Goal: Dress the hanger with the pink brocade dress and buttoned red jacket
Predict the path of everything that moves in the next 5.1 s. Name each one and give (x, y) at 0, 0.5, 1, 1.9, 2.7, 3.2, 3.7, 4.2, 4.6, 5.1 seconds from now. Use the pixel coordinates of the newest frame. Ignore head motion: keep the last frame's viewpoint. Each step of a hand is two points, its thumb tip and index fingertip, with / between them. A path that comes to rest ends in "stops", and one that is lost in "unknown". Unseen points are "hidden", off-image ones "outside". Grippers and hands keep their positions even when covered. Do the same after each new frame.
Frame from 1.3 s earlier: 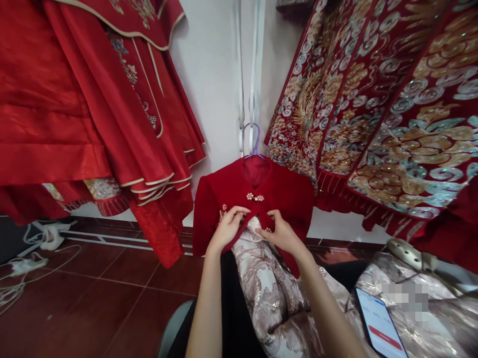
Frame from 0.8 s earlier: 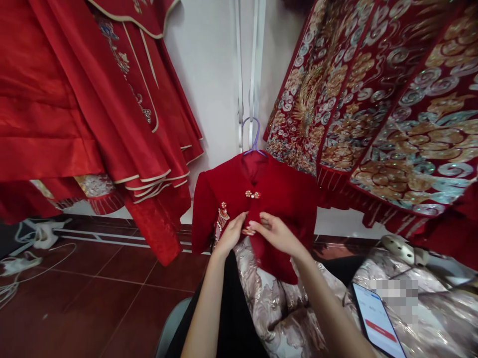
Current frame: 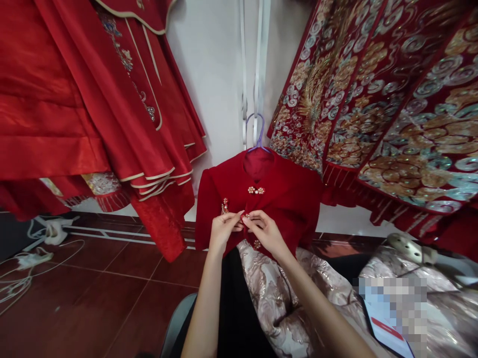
left hand: (242, 212)/(243, 215) (235, 214)/(230, 205) (231, 208)/(230, 204) (230, 239)/(231, 234) (234, 241)/(232, 236) (234, 237)/(232, 235) (234, 236)/(234, 233) (234, 236)/(234, 234) (234, 237)/(235, 234) (232, 238)/(231, 232)
right hand: (246, 219)/(247, 218) (242, 214)/(242, 212) (237, 205)/(236, 205) (258, 232)/(257, 229) (237, 234)/(237, 231) (237, 233)/(235, 229) (242, 234)/(235, 224) (240, 232)/(233, 226) (239, 234)/(232, 230) (241, 244)/(238, 230)

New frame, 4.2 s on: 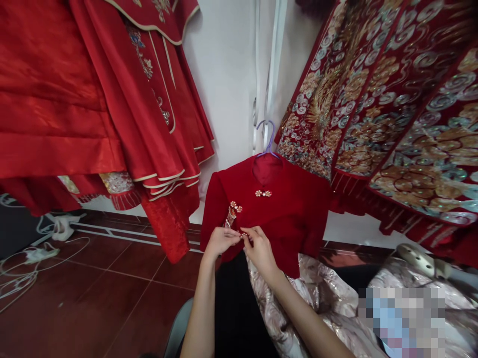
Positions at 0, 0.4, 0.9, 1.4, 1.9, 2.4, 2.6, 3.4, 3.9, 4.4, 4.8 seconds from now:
red velvet jacket: (264, 207) (264, 207) (263, 207) (264, 206) (264, 207) (265, 206) (266, 205) (269, 206) (272, 207) (271, 205) (269, 175)
left hand: (242, 238)/(241, 236) (241, 239)/(242, 236) (240, 240)/(239, 234) (243, 238)/(242, 236) (244, 239)/(241, 237) (235, 211)/(237, 210) (238, 208)/(239, 210) (250, 194)/(251, 197) (272, 197)/(270, 196) (266, 193)/(256, 197) (240, 169)/(232, 182)
right hand: (247, 235)/(240, 228) (246, 237)/(240, 232) (249, 246)/(246, 232) (253, 234)/(250, 233) (247, 240)/(247, 236) (257, 243)/(254, 237) (266, 243)/(261, 236) (268, 253)/(262, 248) (280, 252)/(277, 248) (264, 186)/(266, 180) (284, 190)/(301, 178)

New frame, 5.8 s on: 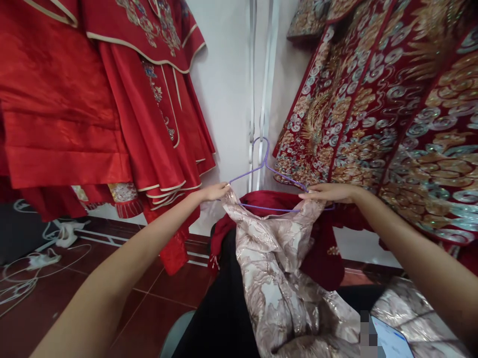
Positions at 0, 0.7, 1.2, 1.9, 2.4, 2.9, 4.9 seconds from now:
red velvet jacket: (269, 202) (222, 238) stops
left hand: (231, 188)/(229, 192) (223, 212)/(222, 218) unknown
right hand: (301, 198)/(307, 204) (324, 221)/(324, 224) (324, 228)/(322, 226) (350, 223)/(349, 220) (308, 188)/(304, 188) (305, 184)/(305, 188) (291, 218)/(290, 227)

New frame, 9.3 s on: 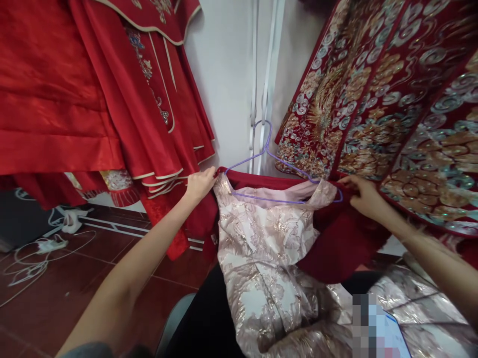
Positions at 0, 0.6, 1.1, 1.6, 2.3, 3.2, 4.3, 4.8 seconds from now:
red velvet jacket: (273, 183) (267, 181) (266, 193) (266, 201) (265, 203) (266, 204) (263, 206) (263, 207)
left hand: (217, 174)/(212, 176) (222, 175)/(217, 174) (260, 187)/(256, 185) (252, 200)/(250, 193) (260, 199)/(259, 198) (251, 211)/(256, 198) (260, 248)/(265, 243) (236, 219)/(233, 211)
right hand: (350, 197)/(338, 187) (318, 203)/(327, 193) (264, 202)/(267, 202) (262, 207)/(263, 200) (266, 193)/(260, 189) (262, 225)/(266, 194) (244, 214)/(245, 210) (241, 216)/(241, 210)

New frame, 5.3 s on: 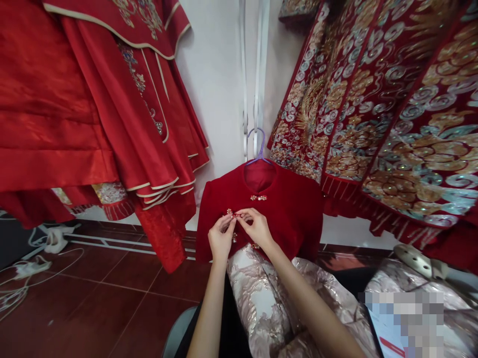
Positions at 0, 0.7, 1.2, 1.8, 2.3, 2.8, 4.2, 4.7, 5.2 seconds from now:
left hand: (235, 220)/(232, 214) (234, 217)/(234, 215) (234, 246)/(233, 239) (237, 247)/(237, 243) (237, 245)/(235, 241) (234, 242)/(235, 240) (240, 244)/(236, 242) (241, 245)/(236, 241) (230, 216)/(234, 216)
right hand: (240, 217)/(237, 214) (241, 213)/(238, 211) (259, 249)/(259, 247) (248, 244)/(253, 244) (241, 240)/(242, 243) (240, 240)/(243, 243) (240, 244)/(245, 242) (241, 243)/(246, 243) (253, 245)/(259, 244)

